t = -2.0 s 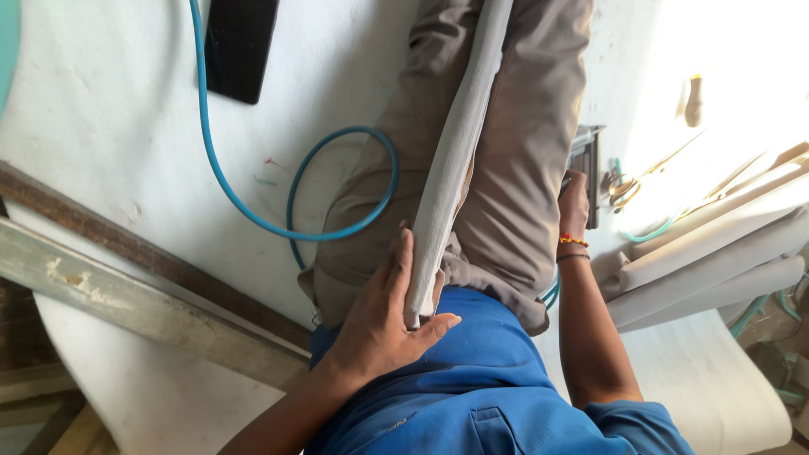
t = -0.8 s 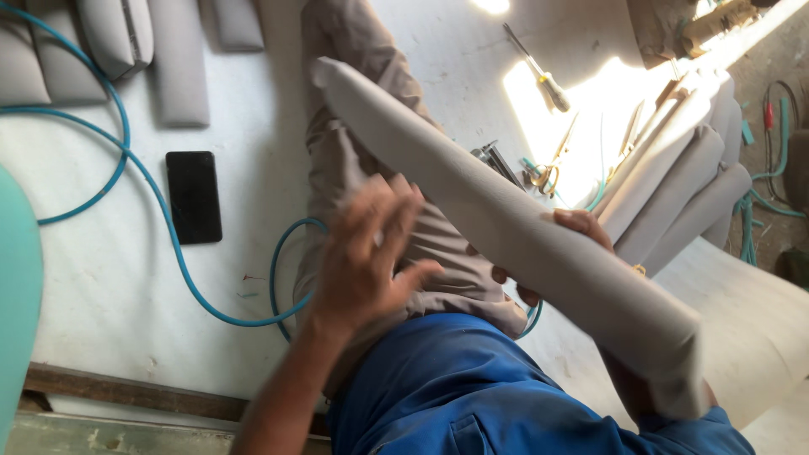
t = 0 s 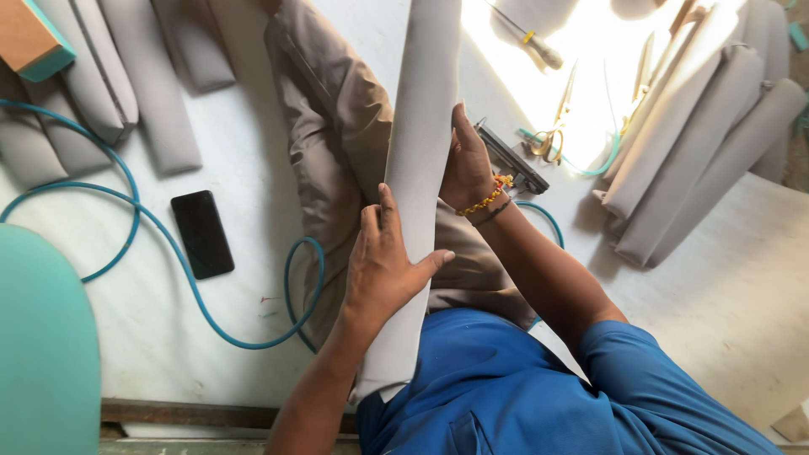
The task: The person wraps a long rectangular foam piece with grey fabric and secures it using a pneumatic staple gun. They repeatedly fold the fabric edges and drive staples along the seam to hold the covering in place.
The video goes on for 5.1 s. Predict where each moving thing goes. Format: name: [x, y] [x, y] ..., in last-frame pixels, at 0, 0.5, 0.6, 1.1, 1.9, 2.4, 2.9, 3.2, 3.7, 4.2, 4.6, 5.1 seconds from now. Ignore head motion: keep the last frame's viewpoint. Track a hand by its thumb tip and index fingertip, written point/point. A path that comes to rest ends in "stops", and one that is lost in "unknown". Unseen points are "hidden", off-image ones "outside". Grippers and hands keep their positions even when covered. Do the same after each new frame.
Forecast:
long grey fabric-wrapped foam piece: [415, 177] [370, 129] [351, 124] [338, 182] [387, 136] [423, 111] [402, 186] [400, 213] [388, 256] [386, 246] [379, 228] [378, 233]
left hand: [447, 252]/[377, 182] [421, 232]/[346, 170] [409, 225]/[343, 166] [367, 229]/[344, 193] [415, 232]/[369, 158] [457, 253]/[362, 168] [428, 300]/[360, 210] [421, 308]/[365, 231] [373, 237]/[364, 174] [387, 163]/[372, 111] [383, 177]/[352, 106] [388, 181]/[356, 99]
right hand: [463, 101]/[410, 110] [403, 109]/[376, 104] [382, 116]/[366, 110] [522, 138]/[520, 133] [434, 74]/[411, 66] [435, 52]/[391, 48] [466, 6]/[417, 1] [441, 13]/[405, 23] [416, 46]/[391, 66] [394, 55]/[370, 82] [413, 77]/[401, 103] [386, 106]/[374, 125]

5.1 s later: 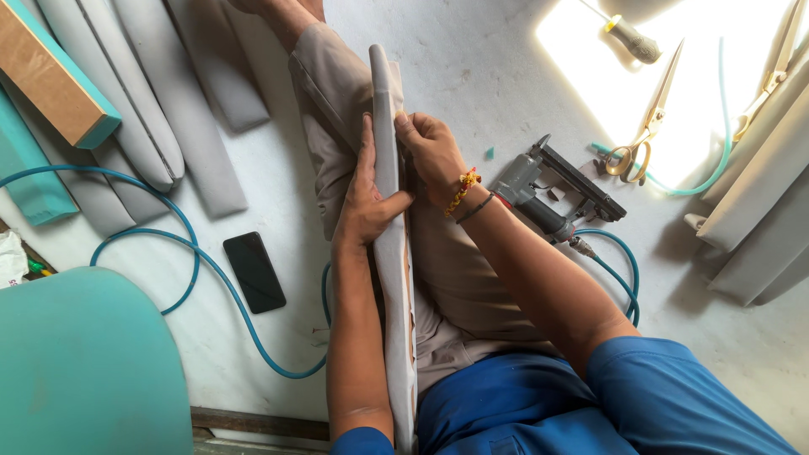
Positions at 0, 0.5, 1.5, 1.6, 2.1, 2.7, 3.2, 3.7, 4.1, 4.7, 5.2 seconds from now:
long grey fabric-wrapped foam piece: [394, 253] [398, 253] [400, 256] [403, 253] [410, 233] [393, 231] [388, 235] [400, 242] [404, 241] [400, 243] [396, 234]
grey and red pneumatic staple gun: [551, 191] [551, 191] [551, 191] [551, 191] [551, 191] [551, 191] [551, 191] [551, 191] [551, 191] [546, 188] [539, 135]
left hand: [402, 198]/[365, 113] [401, 199]/[369, 109] [401, 193]/[376, 106] [402, 192]/[372, 108] [357, 186]/[334, 98] [347, 124]/[369, 85] [375, 162]/[350, 96] [384, 168]/[363, 95] [407, 157]/[379, 99] [408, 151]/[383, 100] [400, 144]/[381, 91]
right hand: [399, 116]/[390, 134] [401, 111]/[399, 134] [400, 117]/[402, 135] [405, 116]/[406, 133] [434, 103]/[416, 109] [390, 94]/[394, 106] [364, 108]/[373, 115] [382, 107]/[394, 115] [388, 110]/[397, 119] [517, 222]/[536, 206] [544, 159]/[545, 142]

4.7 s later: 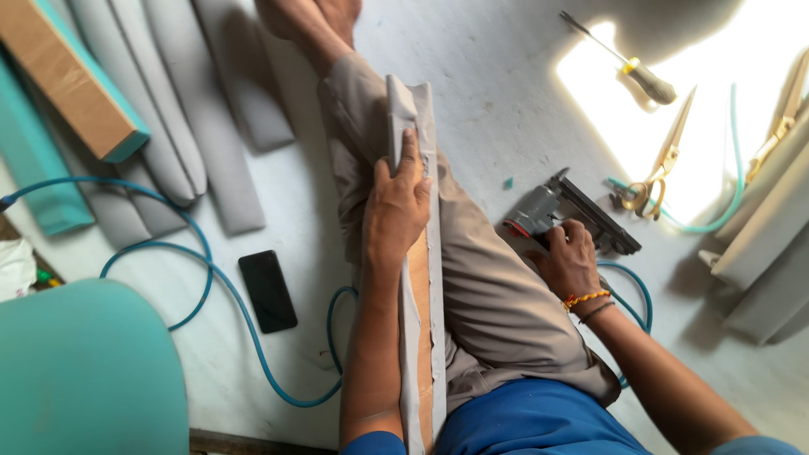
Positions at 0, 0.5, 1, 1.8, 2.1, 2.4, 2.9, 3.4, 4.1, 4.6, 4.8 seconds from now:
long grey fabric-wrapped foam piece: [418, 272] [414, 263] [425, 272] [419, 276] [414, 263] [412, 268] [414, 247] [403, 252] [387, 223] [377, 262] [378, 270]
grey and red pneumatic staple gun: [565, 220] [562, 169] [474, 121] [526, 128] [540, 160] stops
left hand: [428, 181]/[406, 132] [421, 174]/[404, 123] [429, 178]/[413, 141] [436, 186]/[411, 137] [384, 195]/[381, 158] [410, 236]/[382, 174] [429, 230]/[387, 163] [414, 252]/[375, 176] [373, 227]/[339, 146] [362, 239]/[342, 185] [370, 255]/[345, 201]
right hand: [532, 251]/[551, 236] [563, 192]/[563, 175] [488, 149]/[493, 131] [527, 164]/[537, 129] [510, 185]/[513, 161] [465, 164]/[471, 141] [401, 60]/[393, 70] [388, 61]/[383, 50] [394, 141]/[387, 120] [375, 203]/[374, 168] [381, 222]/[379, 189]

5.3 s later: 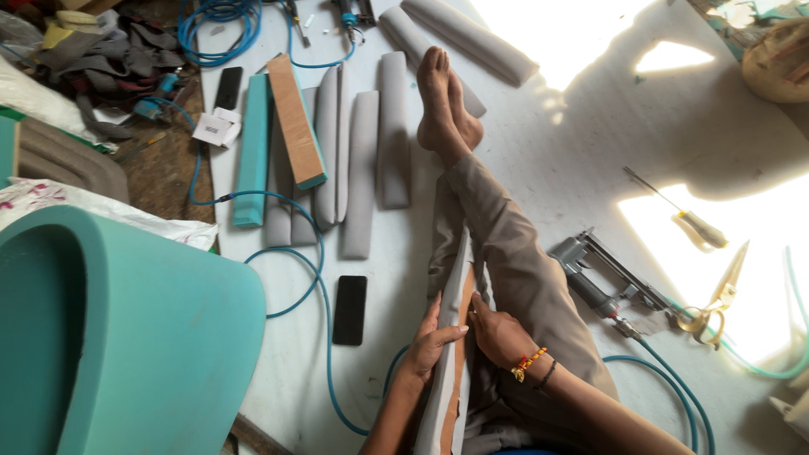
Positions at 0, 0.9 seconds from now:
left hand: [460, 330]/[444, 292] [433, 301]/[445, 288]
right hand: [473, 321]/[475, 297] [458, 372]/[469, 305]

